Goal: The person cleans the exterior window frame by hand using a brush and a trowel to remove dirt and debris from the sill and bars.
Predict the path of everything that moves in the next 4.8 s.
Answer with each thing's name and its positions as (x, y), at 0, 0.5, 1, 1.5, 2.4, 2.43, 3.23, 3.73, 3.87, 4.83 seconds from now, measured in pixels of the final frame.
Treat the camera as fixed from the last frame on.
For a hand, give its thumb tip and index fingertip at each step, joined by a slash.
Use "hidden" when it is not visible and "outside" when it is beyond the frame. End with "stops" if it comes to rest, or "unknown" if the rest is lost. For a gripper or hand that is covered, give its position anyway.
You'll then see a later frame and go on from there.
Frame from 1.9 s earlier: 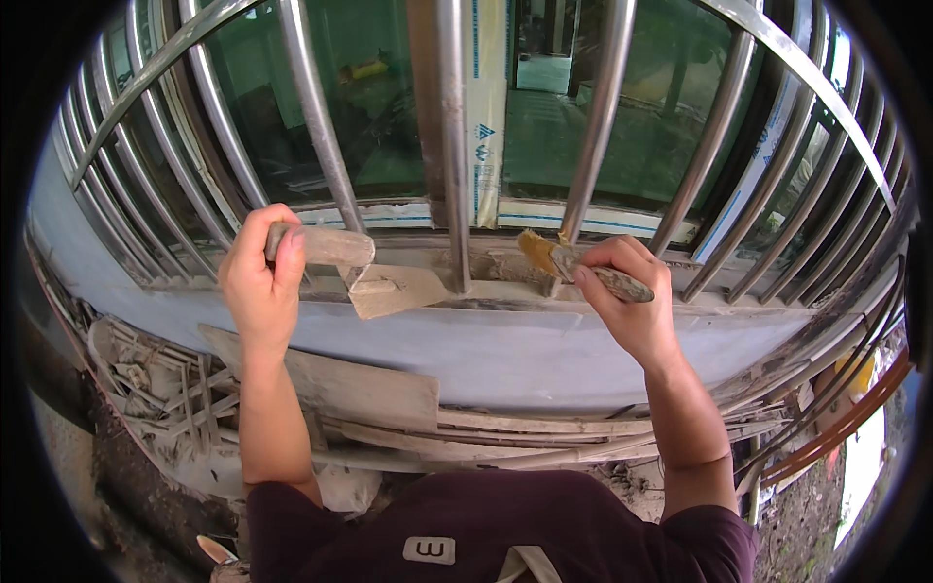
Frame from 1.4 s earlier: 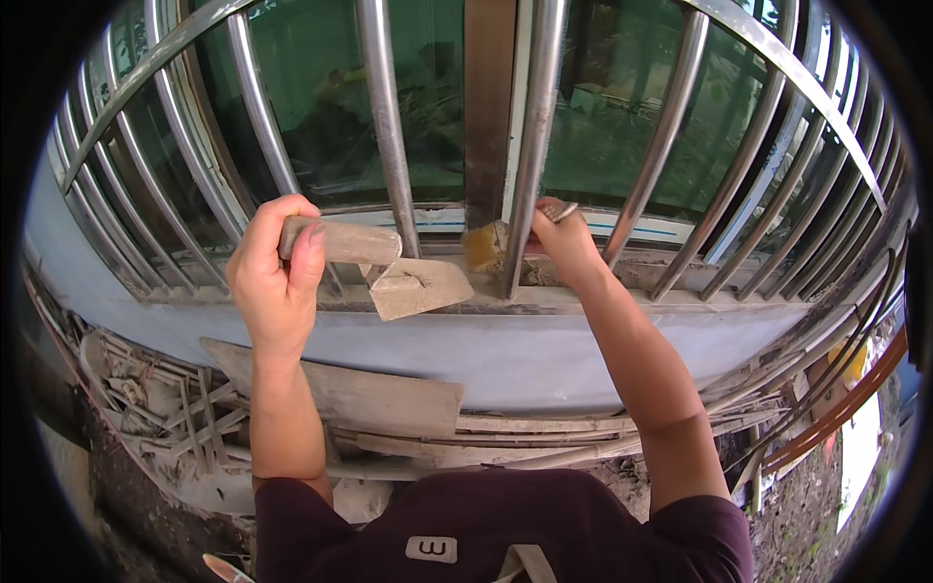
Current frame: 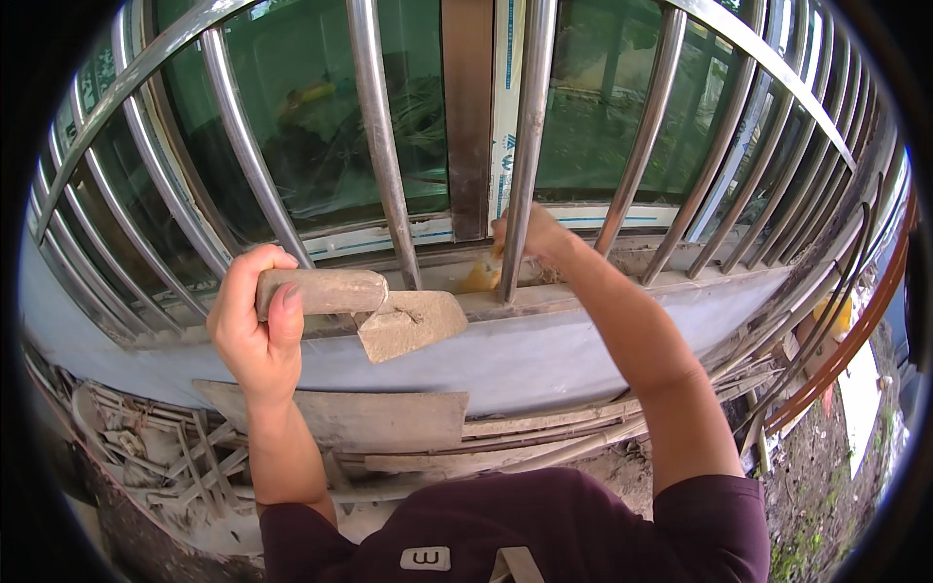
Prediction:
metal trowel with wooden handle: (376, 309) (389, 307) (381, 316) (375, 342) (373, 341) (370, 342) (397, 336) (405, 329) (411, 319) (448, 261)
paintbrush with yellow bristles: (493, 261) (476, 250) (528, 243) (419, 252) (482, 252) (495, 248) (538, 209) (536, 217) (537, 218) (537, 237)
left hand: (293, 281)/(281, 266) (306, 279)/(296, 259) (299, 291)/(288, 274) (297, 333)/(278, 308) (312, 323)/(292, 301) (311, 323)/(291, 301) (347, 313)/(326, 289) (357, 298)/(337, 280) (363, 288)/(344, 272) (420, 211)/(398, 196)
right hand: (492, 230)/(498, 238) (480, 212)/(481, 220) (515, 210)/(529, 231) (423, 223)/(422, 236) (491, 216)/(490, 224) (495, 214)/(496, 222) (525, 196)/(534, 212) (524, 205)/(537, 208) (525, 205)/(538, 208) (526, 215)/(538, 221)

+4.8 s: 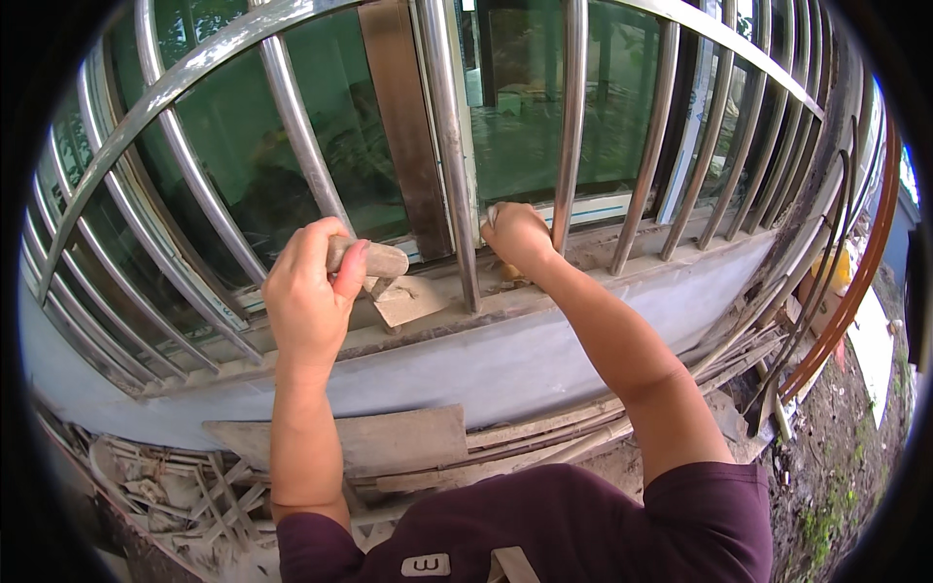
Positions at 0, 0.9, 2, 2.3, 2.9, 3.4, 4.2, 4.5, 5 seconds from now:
metal trowel with wooden handle: (392, 283) (419, 252) (472, 266) (479, 266) (485, 271) (486, 270) (503, 247) (521, 240) (561, 255)
paintbrush with yellow bristles: (500, 245) (482, 254) (610, 224) (588, 221) (566, 252) (565, 234) (590, 185) (601, 183) (610, 204)
left hand: (362, 242)/(339, 232) (396, 209)/(372, 205) (404, 214)/(407, 218) (415, 224)/(413, 228) (441, 246)/(438, 249) (449, 259)/(449, 260) (454, 226)/(453, 225) (471, 210)/(473, 211) (511, 207)/(515, 200)
right hand: (485, 225)/(499, 229) (470, 239)/(483, 251) (609, 194)/(607, 203) (576, 209)/(582, 209) (561, 227)/(558, 224) (547, 204)/(563, 222) (595, 158)/(603, 168) (608, 153)/(616, 164) (613, 182)/(624, 188)

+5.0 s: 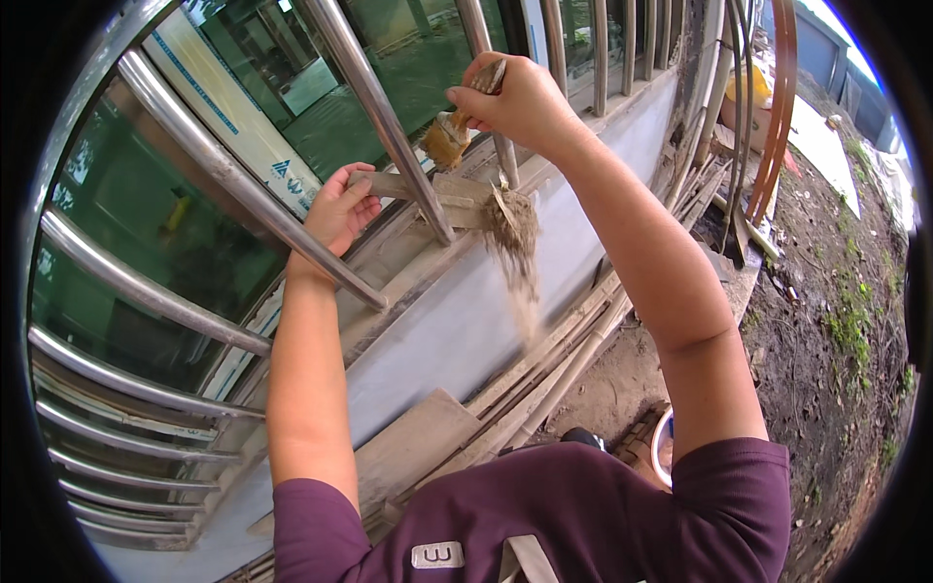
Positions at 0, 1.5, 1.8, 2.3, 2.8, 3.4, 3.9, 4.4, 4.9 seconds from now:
metal trowel with wooden handle: (445, 197) (363, 190) (335, 195) (332, 227) (311, 224) (317, 239) (339, 253) (361, 249) (359, 256)
paintbrush with yellow bristles: (461, 118) (507, 141) (442, 176) (447, 173) (411, 199) (434, 167) (460, 158) (451, 157) (449, 162)
left hand: (365, 179)/(369, 169) (295, 187)/(290, 179) (263, 218)/(255, 213) (255, 247)/(247, 245) (227, 262)/(222, 261) (237, 261)/(231, 261) (258, 255)/(251, 256) (291, 247)/(286, 248) (280, 250)/(277, 252)
right hand: (451, 93)/(468, 93) (514, 105)/(523, 112) (427, 146)/(441, 156) (425, 147)/(439, 147) (402, 163)/(410, 173) (415, 145)/(427, 152) (445, 125)/(455, 132) (426, 134)/(449, 140) (416, 142)/(428, 134)

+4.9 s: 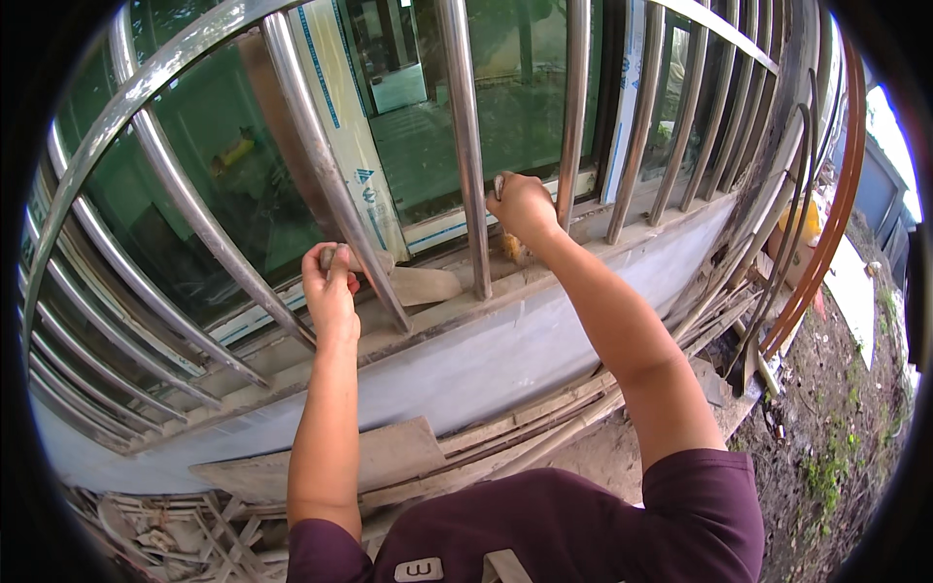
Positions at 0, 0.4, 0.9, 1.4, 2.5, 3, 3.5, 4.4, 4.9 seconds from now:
metal trowel with wooden handle: (404, 278) (410, 267) (417, 267) (428, 277) (437, 275) (431, 275) stops
paintbrush with yellow bristles: (509, 224) (501, 211) (632, 213) (563, 216) (735, 286) (665, 269) (587, 182) (532, 192) (497, 188)
left hand: (338, 245)/(333, 244) (351, 239)/(346, 235) (368, 239)/(360, 240) (382, 265)/(373, 265) (382, 265)/(373, 261) (382, 267)/(373, 263) (382, 268)/(371, 262) stops
right hand: (487, 196)/(500, 193) (494, 204)/(506, 200) (650, 183)/(649, 192) (573, 210)/(572, 194) (722, 274)/(724, 274) (683, 256)/(676, 257) (601, 168)/(601, 166) (526, 177)/(535, 178) (491, 166)/(495, 171)

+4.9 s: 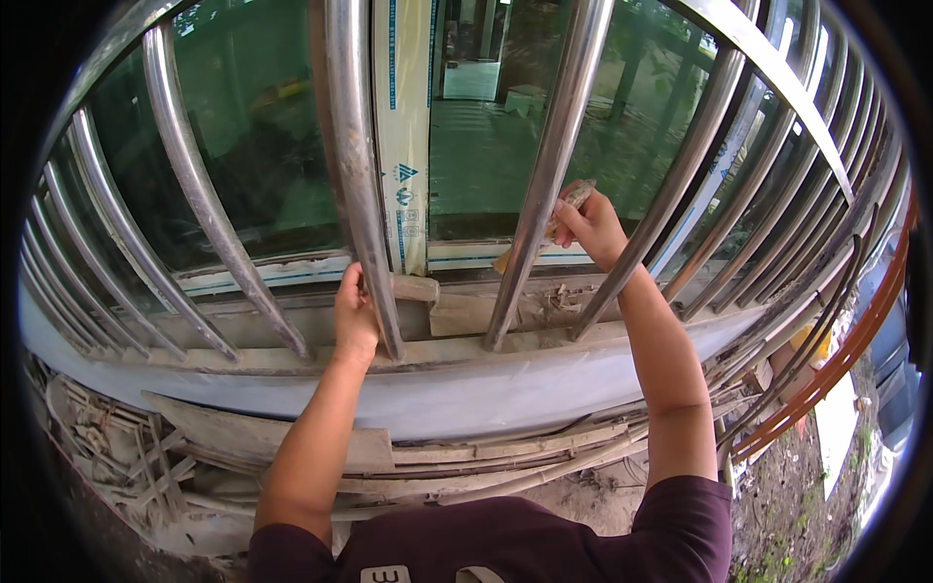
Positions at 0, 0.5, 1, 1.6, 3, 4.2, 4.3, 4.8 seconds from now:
paintbrush with yellow bristles: (545, 232) (454, 256) (552, 234) (603, 246) (495, 248) (604, 253) (608, 248) (609, 259)
right hand: (549, 206)/(550, 212) (475, 241)/(465, 239) (561, 206)/(554, 211) (601, 236)/(601, 231) (516, 221)/(505, 222) (595, 250)/(598, 244) (605, 248)/(611, 244) (599, 251)/(610, 249)

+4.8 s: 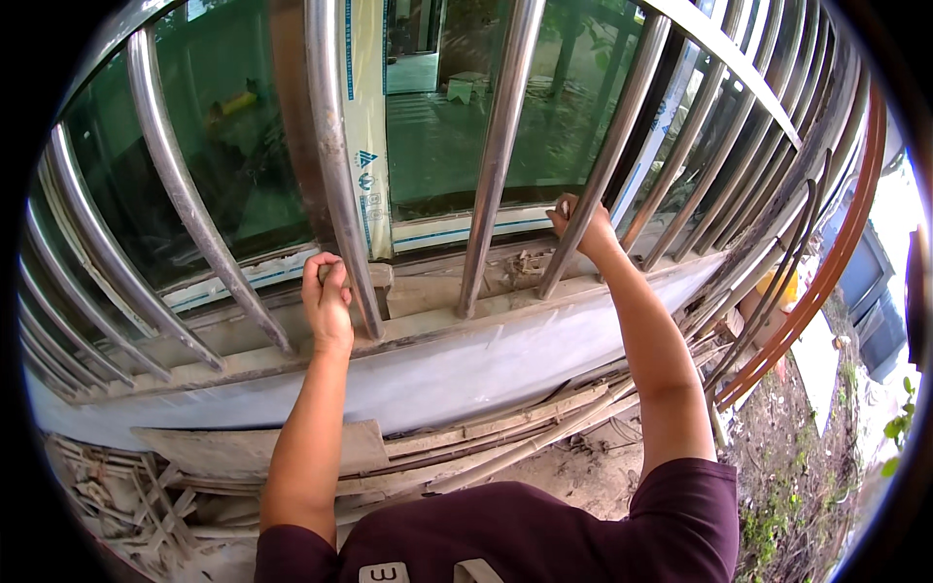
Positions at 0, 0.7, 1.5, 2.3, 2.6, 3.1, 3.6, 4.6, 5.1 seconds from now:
metal trowel with wooden handle: (394, 286) (393, 287) (395, 284) (410, 276) (409, 279) (407, 279) (413, 286) stops
paintbrush with yellow bristles: (563, 222) (544, 238) (564, 235) (516, 239) (494, 237) (575, 249) (513, 244) (544, 239) (506, 240)
left hand: (336, 263)/(336, 261) (335, 263)/(334, 263) (338, 266)/(334, 265) (366, 257)/(356, 251) (365, 262)/(356, 256) (362, 256)/(358, 250) (368, 269)/(362, 262) stops
right hand: (552, 215)/(562, 212) (554, 232)/(550, 226) (557, 236)/(564, 235) (513, 213)/(515, 220) (494, 205)/(496, 213) (554, 222)/(571, 233) (507, 204)/(516, 221) (529, 205)/(543, 223) (503, 196)/(507, 213)

